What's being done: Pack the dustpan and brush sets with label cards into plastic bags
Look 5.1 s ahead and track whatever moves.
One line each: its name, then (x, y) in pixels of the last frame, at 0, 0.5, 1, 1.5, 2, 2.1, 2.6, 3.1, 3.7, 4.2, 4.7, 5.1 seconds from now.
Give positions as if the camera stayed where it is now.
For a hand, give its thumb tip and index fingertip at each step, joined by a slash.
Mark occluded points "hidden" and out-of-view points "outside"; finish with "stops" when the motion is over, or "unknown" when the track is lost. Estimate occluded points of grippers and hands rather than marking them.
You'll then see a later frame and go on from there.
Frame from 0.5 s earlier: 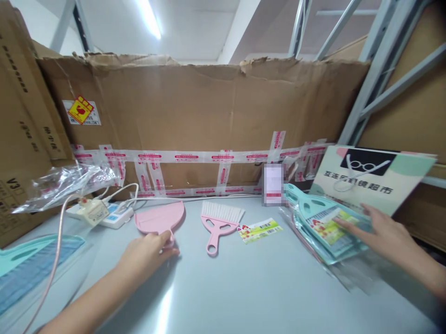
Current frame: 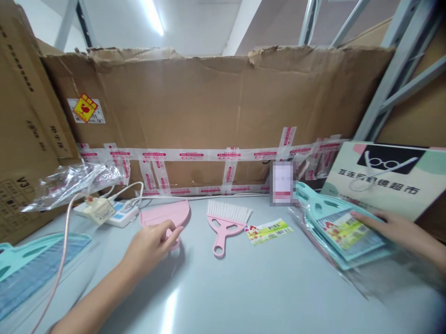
pink dustpan: (167, 215) (152, 218) (152, 218) (152, 218) (152, 218) (152, 218) (152, 218) (152, 218) (152, 218) (179, 224) (165, 224) (147, 225)
teal dustpan: (333, 205) (324, 187) (209, 227) (214, 228) (271, 180) (274, 179) (218, 234) (203, 233) (170, 214) (172, 211) (176, 208) (182, 206)
teal brush with blue bristles: (324, 197) (317, 179) (203, 217) (211, 221) (272, 179) (272, 175) (217, 224) (235, 233) (223, 223) stops
yellow-green label card: (342, 211) (334, 194) (215, 228) (228, 235) (300, 249) stops
clear plastic bag: (347, 221) (338, 203) (225, 245) (199, 217) (57, 178) (58, 179) (68, 183) stops
teal dustpan: hidden (350, 235) (350, 235) (350, 235) (350, 235) (350, 235) (350, 235) (350, 235) (350, 235) (339, 236) (339, 238) (340, 240)
teal brush with blue bristles: hidden hidden (341, 224) (341, 224) (341, 224) (341, 224) (341, 224) (341, 224) (341, 224) (327, 225) (329, 227) (330, 229)
yellow-green label card: hidden hidden (357, 236) (357, 236) (357, 236) (357, 236) (357, 236) (357, 236) (357, 236) (344, 237) (344, 240) (345, 242)
clear plastic bag: hidden hidden (362, 244) (362, 244) (362, 244) (362, 244) (362, 244) (362, 244) (362, 244) (349, 247) (349, 249) (349, 251)
left hand: (181, 230)/(174, 241) (179, 221)/(177, 232) (194, 216)/(185, 209) (193, 215)/(185, 225) (52, 174)/(34, 181) (68, 185)/(27, 185) (196, 228)/(197, 198) (198, 238)/(191, 218) (158, 216)/(161, 220) (152, 222)/(163, 224) (166, 233)/(184, 221) (185, 230)/(195, 227)

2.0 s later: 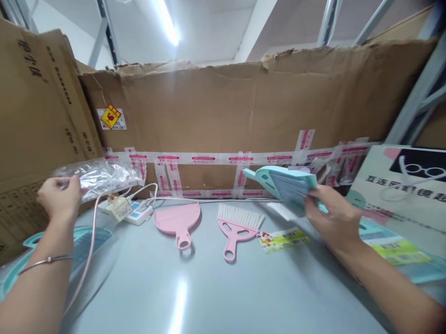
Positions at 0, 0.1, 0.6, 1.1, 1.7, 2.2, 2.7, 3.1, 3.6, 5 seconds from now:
pink dustpan: (178, 221) (178, 221) (178, 221) (178, 221) (178, 221) (193, 224) (181, 224) (164, 224) stops
teal dustpan: (286, 186) (289, 184) (231, 236) (216, 236) (183, 216) (184, 212) (188, 210) (193, 208) (185, 219) (177, 219)
teal brush with blue bristles: (287, 184) (287, 180) (229, 228) (246, 237) (234, 227) stops
clear plastic bag: (87, 178) (88, 178) (97, 183) stops
teal dustpan: (390, 250) (390, 250) (390, 250) (390, 250) (390, 250) (365, 250) (366, 253) (367, 254) (364, 245) hidden
teal brush with blue bristles: (376, 236) (376, 236) (376, 236) (376, 236) (376, 236) (351, 237) (353, 239) (355, 241) (355, 234) hidden
yellow-green label card: (397, 250) (397, 250) (397, 250) (397, 250) (397, 250) (372, 252) (373, 255) (374, 257) (368, 247) (240, 227)
clear plastic bag: (404, 261) (404, 261) (404, 261) (404, 261) (404, 261) (379, 263) (379, 266) (380, 269) (377, 255) (224, 222)
left hand: (84, 174)/(71, 180) (95, 184)/(65, 184) (208, 229)/(209, 201) (210, 239)/(204, 220) (171, 216)/(174, 220) (166, 221)/(176, 224) (178, 233)/(195, 222) (196, 231)/(205, 229) (173, 249)/(178, 239) (196, 209)/(185, 202)
right hand: (304, 196)/(306, 197) (311, 190)/(317, 191) (253, 219)/(258, 224) (248, 237)/(251, 228) (243, 230)/(227, 227) (348, 219)/(349, 213) unknown

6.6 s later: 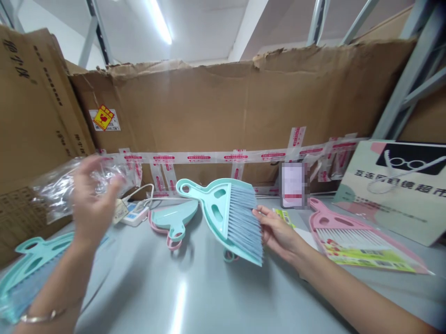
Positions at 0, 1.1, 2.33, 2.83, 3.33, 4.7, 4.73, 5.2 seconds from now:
teal dustpan: (229, 218) (216, 268) (181, 209) (176, 213) (169, 214) stops
teal brush with blue bristles: (229, 212) (228, 263) (231, 224) (228, 221) stops
clear plastic bag: (70, 187) (41, 247) stops
pink dustpan: (354, 239) (354, 239) (354, 239) (348, 237) (356, 233) (295, 252) stops
pink brush with white bristles: (344, 230) (344, 230) (344, 230) (341, 228) (346, 223) (289, 242) stops
yellow-green label card: (366, 257) (366, 257) (366, 257) (354, 254) (351, 252) hidden hidden (267, 325)
clear plastic bag: (373, 249) (373, 249) (373, 249) (363, 245) (364, 241) hidden hidden (182, 130)
left hand: (148, 187)/(141, 166) (217, 286)/(234, 262) (167, 218)/(175, 219) (164, 211)/(177, 210) (163, 209)/(175, 209) outside outside (253, 327)/(259, 321)
right hand: (250, 213)/(254, 211) (229, 262)/(224, 255) (257, 220)/(240, 212) (354, 216)/(364, 223) (364, 207)/(368, 209) unknown

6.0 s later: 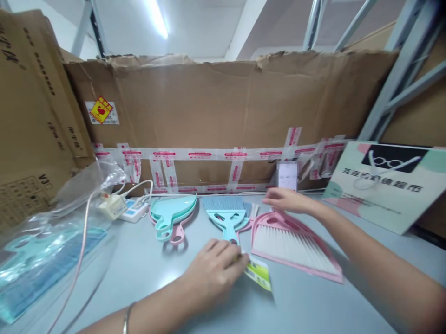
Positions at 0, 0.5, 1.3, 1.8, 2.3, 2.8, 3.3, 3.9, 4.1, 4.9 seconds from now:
pink dustpan: (293, 245) (296, 242) (325, 213) (271, 238) (248, 265) (220, 269) (230, 283) outside outside outside
pink brush with white bristles: (287, 236) (289, 233) (323, 203) (261, 226) (251, 252) (263, 219) (258, 217) (266, 275) (268, 272) (252, 287)
yellow-green label card: (256, 272) (254, 258) (294, 245) (298, 247) stops
left hand: (236, 266)/(249, 259) (234, 246)/(244, 251) (280, 242)/(288, 245) (239, 206)/(244, 203) (230, 227)/(235, 208) (200, 202)/(208, 196) (218, 210)/(221, 207) (233, 239)/(231, 225) (232, 247)/(230, 225) (243, 245)/(243, 238)
right hand: (257, 204)/(264, 207) (278, 209)/(282, 211) (329, 180)/(330, 185) (252, 190)/(253, 189) (240, 236)/(237, 213) (262, 204)/(265, 186) (261, 199)/(266, 189) (268, 223)/(263, 223) (276, 219)/(268, 214) (246, 231)/(251, 227)

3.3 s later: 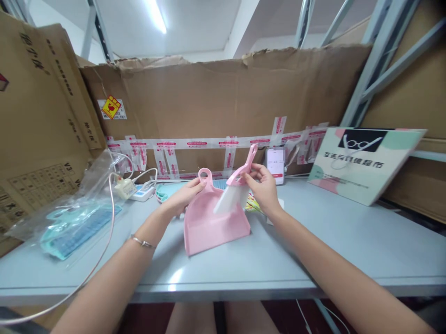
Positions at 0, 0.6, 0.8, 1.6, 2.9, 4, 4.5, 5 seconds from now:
pink dustpan: (213, 218) (212, 259) (212, 256) (232, 240) (232, 247) (226, 239) (226, 241) (227, 229)
pink brush with white bristles: (237, 183) (236, 213) (238, 211) (228, 223) (230, 231) (224, 224) (224, 225) (227, 213)
yellow-green label card: (278, 215) (278, 215) (278, 215) (278, 215) hidden (268, 208) (262, 200) (258, 190)
left hand: (209, 181)/(213, 182) (219, 199)/(220, 193) (218, 205)/(220, 194) (226, 202)/(228, 202) (222, 208)/(220, 211) (219, 199)/(215, 210) (219, 199)/(213, 209) (219, 202)/(218, 197)
right hand: (243, 173)/(248, 166) (243, 185)/(243, 189) (249, 182)/(246, 182) (229, 195)/(234, 193) (228, 203)/(228, 202) (272, 189)/(271, 187) (264, 196)/(264, 193) (261, 175)/(259, 176)

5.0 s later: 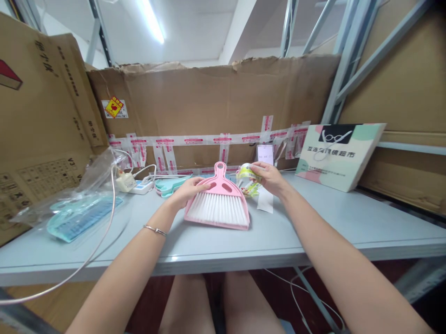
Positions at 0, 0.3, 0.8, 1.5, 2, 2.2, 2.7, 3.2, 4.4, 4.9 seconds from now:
pink dustpan: (218, 203) (215, 197) (214, 191) (214, 181) (214, 176) (213, 175) (220, 177) (219, 179) (232, 165) (237, 161)
pink brush with white bristles: (219, 194) (213, 190) (212, 183) (210, 173) (208, 168) (206, 168) (214, 170) (212, 172) (227, 157) (232, 153)
yellow-green label card: (247, 176) (244, 187) (216, 196) (215, 191) (215, 178) (215, 179) (223, 182) (223, 182) (239, 167) (245, 164)
clear plastic bag: (99, 170) (99, 170) (99, 170) (99, 170) (99, 170) (99, 170) (99, 170) (101, 171) (168, 169) (149, 180)
left hand: (213, 187)/(212, 185) (206, 180)/(207, 181) unknown
right hand: (250, 164)/(248, 166) (250, 175)/(247, 176) (225, 188)/(230, 188) (225, 182)/(236, 172) (238, 166)/(233, 168) (227, 176)/(225, 173) (225, 180)/(226, 175) (224, 180)/(226, 177) (238, 168)/(241, 164) (244, 166)/(246, 161)

